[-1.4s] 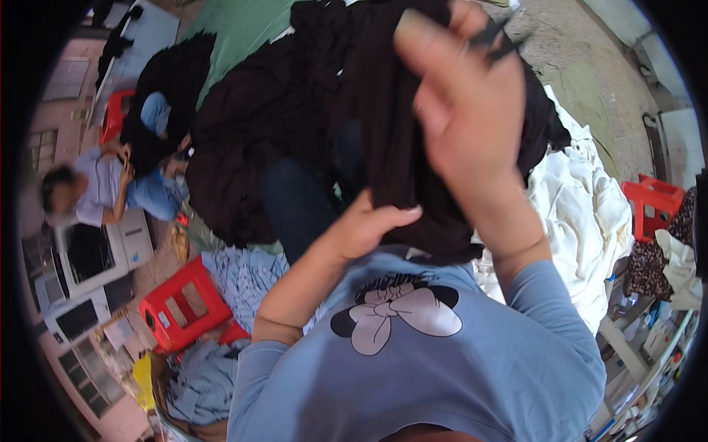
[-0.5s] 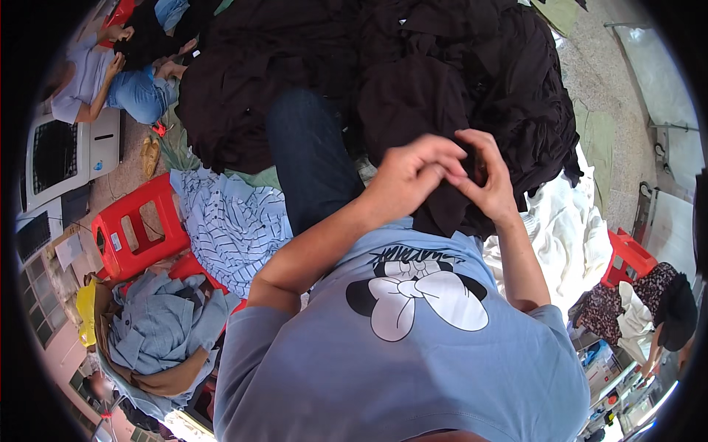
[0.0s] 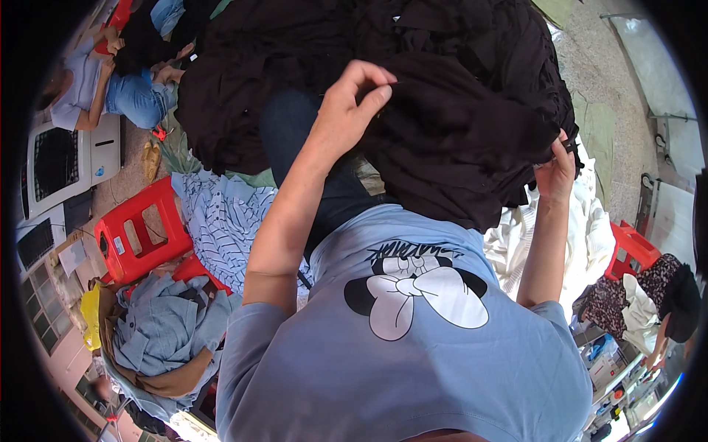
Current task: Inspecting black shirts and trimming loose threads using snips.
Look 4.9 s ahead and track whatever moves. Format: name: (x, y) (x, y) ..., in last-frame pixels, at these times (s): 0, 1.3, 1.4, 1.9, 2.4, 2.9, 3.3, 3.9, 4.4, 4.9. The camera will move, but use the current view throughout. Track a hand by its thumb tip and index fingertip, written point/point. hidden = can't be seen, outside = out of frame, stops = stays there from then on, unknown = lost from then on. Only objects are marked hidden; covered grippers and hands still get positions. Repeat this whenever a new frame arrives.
black thread snips: (566, 146) (482, 184) (476, 184) (492, 162) (535, 116) (492, 101) (469, 164) (448, 116) (440, 132) (436, 137)
black button shirt: (454, 138) (437, 142) (434, 144) (429, 142) (445, 142) (435, 138) (435, 132) (420, 134) (421, 140) (419, 141)
left hand: (385, 93)/(384, 82) (390, 140)/(385, 121) (383, 145)/(381, 125) (380, 152)/(381, 145) (401, 136)/(399, 134) (420, 148)/(424, 126) (418, 141)/(420, 132) (404, 119)/(412, 117) (416, 123)/(422, 125) unknown
right hand: (556, 137)/(549, 128) (485, 169)/(483, 162) (480, 168)/(479, 161) (482, 158)/(486, 145) (513, 112)/(508, 107) (482, 96)/(491, 82) (468, 160)/(460, 144) (440, 117)/(443, 102) (438, 138)/(448, 127) (435, 140)/(445, 133)

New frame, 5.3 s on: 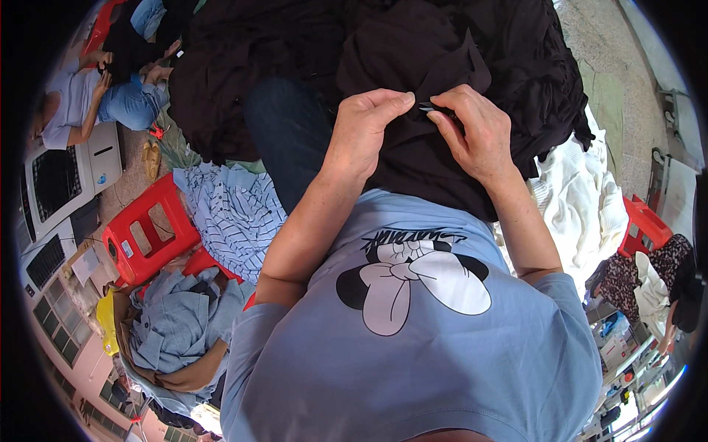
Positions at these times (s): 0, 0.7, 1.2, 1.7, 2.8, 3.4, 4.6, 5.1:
black thread snips: (431, 108) (441, 123) (454, 122) (435, 106) (435, 107) (436, 107) (448, 69) (445, 69)
left hand: (408, 98)/(413, 98) (413, 94)/(419, 97) (415, 94)/(420, 96) (413, 92)/(418, 96) (415, 91)/(418, 95) (416, 94)/(420, 96) (419, 56)/(421, 54) (419, 58)/(421, 56)
right hand: (431, 114)/(442, 104) (426, 128)/(435, 105) (437, 130)/(444, 111) (434, 110)/(445, 103) (432, 112)/(445, 105) (437, 111)/(447, 106) (445, 75)/(449, 63) (443, 75)/(452, 65)

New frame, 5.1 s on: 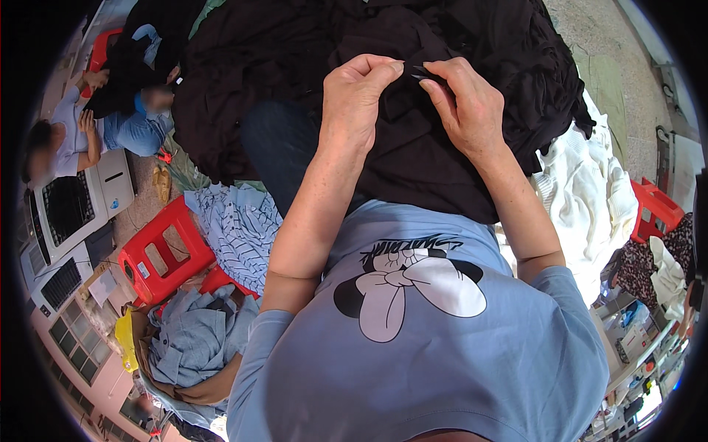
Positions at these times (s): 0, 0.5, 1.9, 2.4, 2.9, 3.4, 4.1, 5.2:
black thread snips: (426, 74) (427, 77) (427, 76) (437, 79) (423, 74) (423, 77) (436, 89) (433, 65)
left hand: (398, 66)/(400, 64) (398, 67)/(400, 66) (402, 68)/(404, 67) (399, 66)/(402, 66) (401, 70)/(404, 69) (403, 71)/(405, 71) (367, 91)/(367, 94) (410, 72)/(399, 69)
right hand: (425, 81)/(433, 69) (425, 83)/(433, 74) (429, 81)/(434, 74) (433, 87)/(440, 77) (424, 82)/(430, 71) (425, 82)/(432, 76) (432, 95)/(433, 85) (434, 73)/(438, 62)

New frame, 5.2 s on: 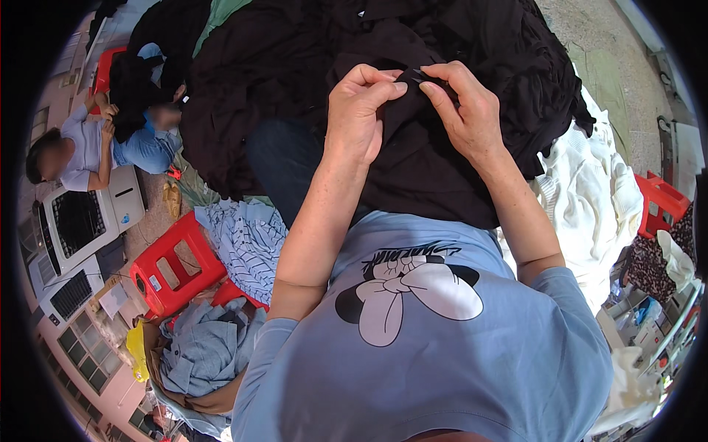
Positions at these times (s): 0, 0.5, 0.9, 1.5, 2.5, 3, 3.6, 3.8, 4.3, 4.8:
black thread snips: (424, 76) (423, 78) (425, 81) (426, 77) (448, 77) (466, 51) (490, 75) (495, 83) (510, 113) (488, 102)
black button shirt: (414, 133) (415, 133) (414, 134) (415, 134) (418, 132) (411, 129) (418, 126) (434, 127) (343, 75) (111, 137)
left hand: (402, 85)/(391, 83) (403, 89)/(392, 84) (403, 82)/(400, 73) (406, 80)/(407, 69) (408, 78)/(411, 69) (328, 59)/(328, 48) (338, 56)/(345, 50) (424, 111)/(410, 43) (197, 5)/(204, 6) unknown
right hand: (425, 84)/(429, 73) (425, 84)/(427, 77) (427, 86)/(430, 79) (430, 83)/(435, 76) (443, 85)/(443, 74) (457, 54)/(459, 47) (474, 48)/(475, 46) (461, 61)/(465, 52) (496, 104)/(494, 92) (479, 95)/(472, 86)

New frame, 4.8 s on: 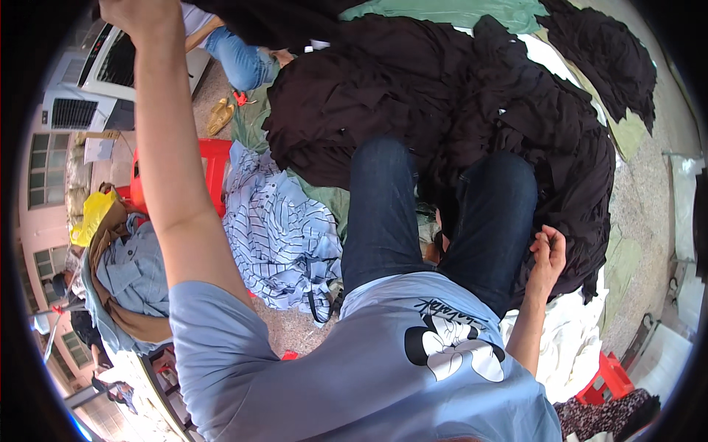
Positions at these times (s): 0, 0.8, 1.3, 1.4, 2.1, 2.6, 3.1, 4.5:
black thread snips: (545, 243) (564, 229) (495, 258) (452, 273) (524, 254) (536, 313) (534, 240) (525, 262)
black button shirt: (277, 20) (372, 85) hidden hidden hidden hidden hidden hidden
black button shirt: hidden (563, 182) (522, 194) (494, 226) (431, 213) (437, 230) (453, 231) (437, 204)
right hand: (543, 235)/(543, 225) (564, 236)/(582, 214) (497, 264)/(503, 224) (429, 302)/(421, 249) (506, 254)/(523, 231) (523, 316)/(533, 316) (524, 245)/(533, 223) (517, 261)/(524, 251)

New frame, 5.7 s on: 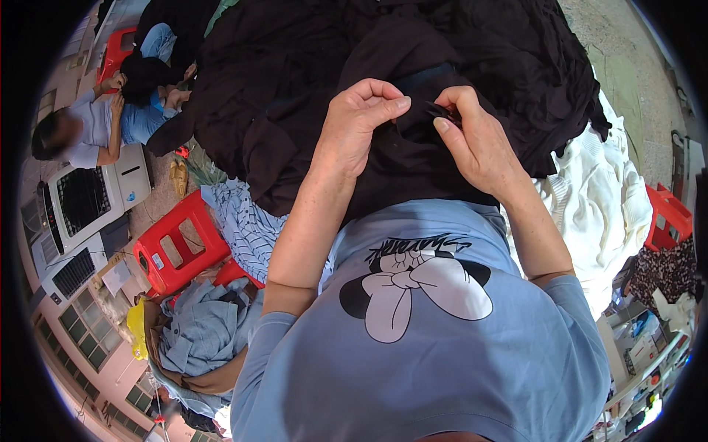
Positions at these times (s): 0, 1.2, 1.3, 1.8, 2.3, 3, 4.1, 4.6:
black thread snips: (441, 112) (428, 123) (428, 122) (434, 116) (456, 103) (444, 95) (453, 98) (447, 100)
black button shirt: (393, 149) (396, 149) (397, 150) (397, 150) (408, 143) stops
left hand: (406, 101)/(401, 95) (411, 101)/(399, 86) (413, 101)/(398, 86) (408, 99)/(405, 88) (423, 88)/(424, 82) (423, 93)/(425, 86) stops
right hand: (437, 123)/(446, 104) (429, 129)/(437, 118) (428, 128)/(438, 116) (434, 125)/(441, 116) (453, 109)/(462, 100) (443, 103)/(451, 94) stops

